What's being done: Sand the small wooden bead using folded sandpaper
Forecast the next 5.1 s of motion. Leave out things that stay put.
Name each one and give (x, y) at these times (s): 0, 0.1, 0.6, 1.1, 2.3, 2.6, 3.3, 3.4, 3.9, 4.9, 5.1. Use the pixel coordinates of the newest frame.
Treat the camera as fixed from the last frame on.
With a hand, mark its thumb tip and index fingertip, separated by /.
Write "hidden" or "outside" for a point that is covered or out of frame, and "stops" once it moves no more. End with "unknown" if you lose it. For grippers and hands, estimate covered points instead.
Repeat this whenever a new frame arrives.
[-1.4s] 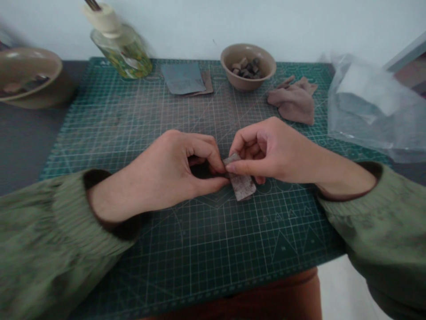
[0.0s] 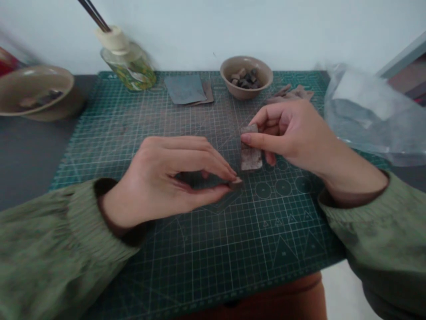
folded gray sandpaper: (251, 149) (250, 150) (250, 157) (251, 164) (242, 178) (243, 183) (243, 184) (244, 184) (244, 184) (249, 150) (249, 152)
small dark wooden bead: (236, 183) (238, 188) (238, 189) (234, 182) (229, 177) (228, 178) (228, 178) (229, 178) (228, 178) (236, 191) (236, 191)
left hand: (232, 183)/(239, 187) (233, 186)/(243, 194) (235, 188)/(240, 195) (230, 181)/(231, 184) (225, 182)/(222, 183) (224, 182)/(221, 184) (223, 181)/(220, 184) (224, 182)/(221, 183) (224, 182)/(221, 184) (235, 193)/(239, 187) (237, 191)/(241, 187)
right hand: (231, 147)/(252, 139) (230, 148)/(251, 139) (228, 155)/(249, 147) (231, 164)/(246, 154) (224, 181)/(236, 173) (225, 182)/(237, 173) (225, 183)/(237, 173) (227, 185)/(238, 176) (227, 186)/(237, 176) (231, 146)/(248, 141) (231, 147)/(247, 142)

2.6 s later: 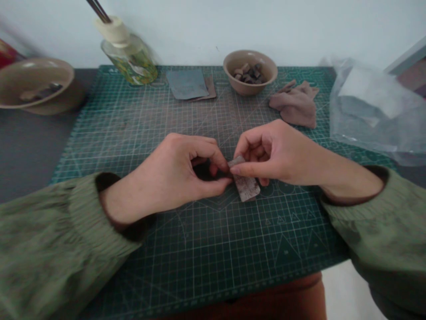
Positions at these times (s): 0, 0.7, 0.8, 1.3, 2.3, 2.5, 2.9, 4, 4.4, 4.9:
folded gray sandpaper: (245, 180) (245, 181) (247, 181) (246, 181) (252, 147) (252, 148) (252, 148) (245, 186) (245, 187) (244, 182)
small dark wooden bead: (230, 175) (230, 175) (231, 175) (230, 175) (238, 188) (239, 188) (237, 186) (229, 178) stops
left hand: (226, 179)/(223, 181) (225, 178)/(222, 181) (226, 179)/(222, 180) (226, 179)/(222, 181) (238, 189)/(242, 184) (239, 188)/(244, 184) (235, 184)/(249, 183) (226, 184)/(224, 185) stops
right hand: (227, 179)/(239, 170) (228, 180)/(240, 170) (229, 182)/(240, 173) (230, 183)/(240, 173) (234, 142)/(251, 137) (234, 143)/(250, 138) (232, 146)/(251, 138) (229, 184)/(237, 176) stops

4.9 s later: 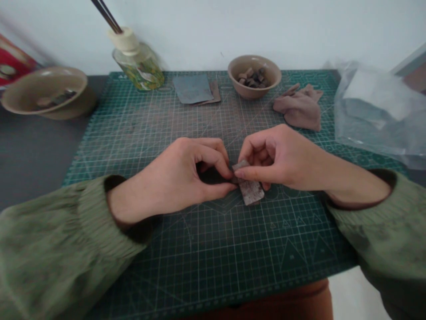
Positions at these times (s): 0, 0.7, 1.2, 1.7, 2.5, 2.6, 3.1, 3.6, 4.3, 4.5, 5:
folded gray sandpaper: (249, 185) (249, 191) (253, 149) (255, 146) (254, 147) (256, 147) (256, 146) (261, 159) (265, 177) (266, 177) (266, 184)
small dark wooden bead: (235, 180) (232, 181) (235, 177) (236, 169) (235, 161) (235, 160) (235, 153) (236, 171) (237, 179) (237, 180) (236, 172)
left hand: (232, 186)/(229, 188) (231, 185)/(228, 187) (233, 182)/(234, 180) (235, 177)/(228, 177) (218, 164)/(240, 163) (219, 164)/(237, 163) (238, 168)/(239, 154) (235, 178)/(238, 172) (242, 182)/(234, 179) (240, 183)/(233, 182) (238, 179)/(236, 172)
right hand: (234, 187)/(243, 178) (233, 190)/(243, 182) (235, 142)/(254, 139) (235, 138)/(257, 138) (235, 141)/(257, 138) (235, 141)/(257, 138) (238, 138)/(256, 137) (246, 160)/(258, 143) (251, 186)/(261, 157) (253, 186)/(264, 157) (256, 195)/(263, 166)

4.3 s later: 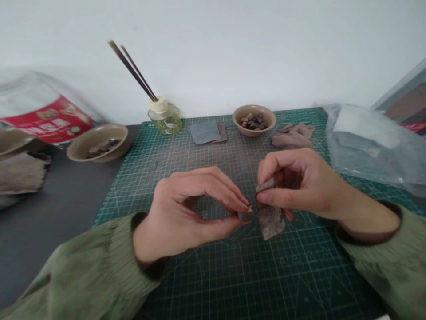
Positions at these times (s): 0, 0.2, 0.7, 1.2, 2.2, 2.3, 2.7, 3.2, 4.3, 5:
folded gray sandpaper: (270, 212) (270, 213) (271, 219) (274, 221) (274, 224) (275, 223) (274, 217) (273, 216) (255, 208) (251, 208)
small dark wooden bead: (246, 215) (246, 216) (244, 208) (240, 206) (246, 214) (244, 211) (241, 202) (245, 207) (242, 202) (241, 202)
left hand: (250, 218)/(243, 216) (249, 218)/(242, 218) (246, 214)/(244, 209) (249, 215)/(244, 202) (250, 224)/(240, 214) (249, 221)/(243, 210) (241, 211)/(248, 204) (244, 210)/(253, 206) (239, 207)/(241, 205) (238, 207)/(238, 206)
right hand: (258, 220)/(265, 194) (260, 221)/(267, 194) (263, 230)/(266, 203) (268, 233)/(268, 203) (271, 236)/(266, 204) (271, 234)/(268, 203) (263, 224)/(269, 199) (259, 220)/(264, 197) (244, 210)/(251, 197) (238, 210)/(248, 199)

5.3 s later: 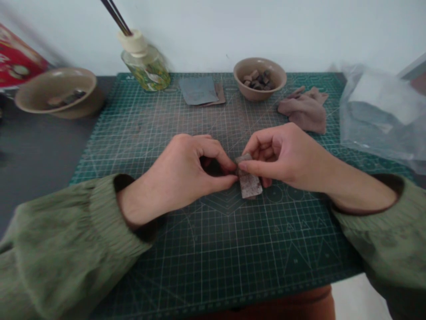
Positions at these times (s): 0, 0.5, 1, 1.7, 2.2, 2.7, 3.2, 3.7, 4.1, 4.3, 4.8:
folded gray sandpaper: (249, 178) (247, 177) (250, 177) (253, 179) (248, 176) (251, 180) (256, 184) (254, 156) (250, 141) stops
small dark wooden bead: (236, 172) (235, 171) (237, 171) (239, 170) (236, 172) (238, 171) (239, 173) (235, 162) (242, 164) stops
left hand: (234, 176)/(234, 177) (235, 177)/(233, 178) (235, 177)/(233, 177) (236, 175)/(236, 175) (232, 177)/(232, 174) (232, 177)/(234, 174) (234, 178)/(233, 176) (231, 169)/(237, 161) (236, 168)/(242, 161) (238, 169)/(242, 162) (238, 169)/(247, 163)
right hand: (233, 177)/(246, 168) (231, 178)/(246, 168) (234, 176)/(248, 169) (237, 179)/(252, 171) (232, 178)/(247, 169) (237, 178)/(249, 171) (239, 182)/(254, 175) (249, 141)/(253, 137) (246, 180)/(250, 158) (248, 181)/(249, 160) (250, 186)/(252, 162)

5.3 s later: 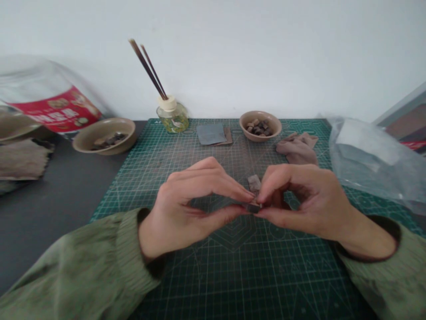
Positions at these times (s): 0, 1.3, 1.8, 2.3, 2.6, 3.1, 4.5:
folded gray sandpaper: (255, 185) (259, 192) (237, 183) (227, 170) (229, 160) (229, 159) (237, 157)
small dark wooden bead: (254, 207) hidden hidden (233, 192) stops
left hand: (252, 212)/(257, 207) (247, 200)/(247, 171) (222, 161)/(241, 167) (229, 157)/(238, 163) (237, 170)/(233, 160) (236, 169)/(224, 167) (229, 165)/(230, 146)
right hand: (257, 225)/(260, 207) (251, 184)/(267, 176) (233, 172)/(244, 163) (236, 162)/(242, 160) (238, 162)/(242, 161) (240, 162)/(247, 162) (251, 159)/(253, 158)

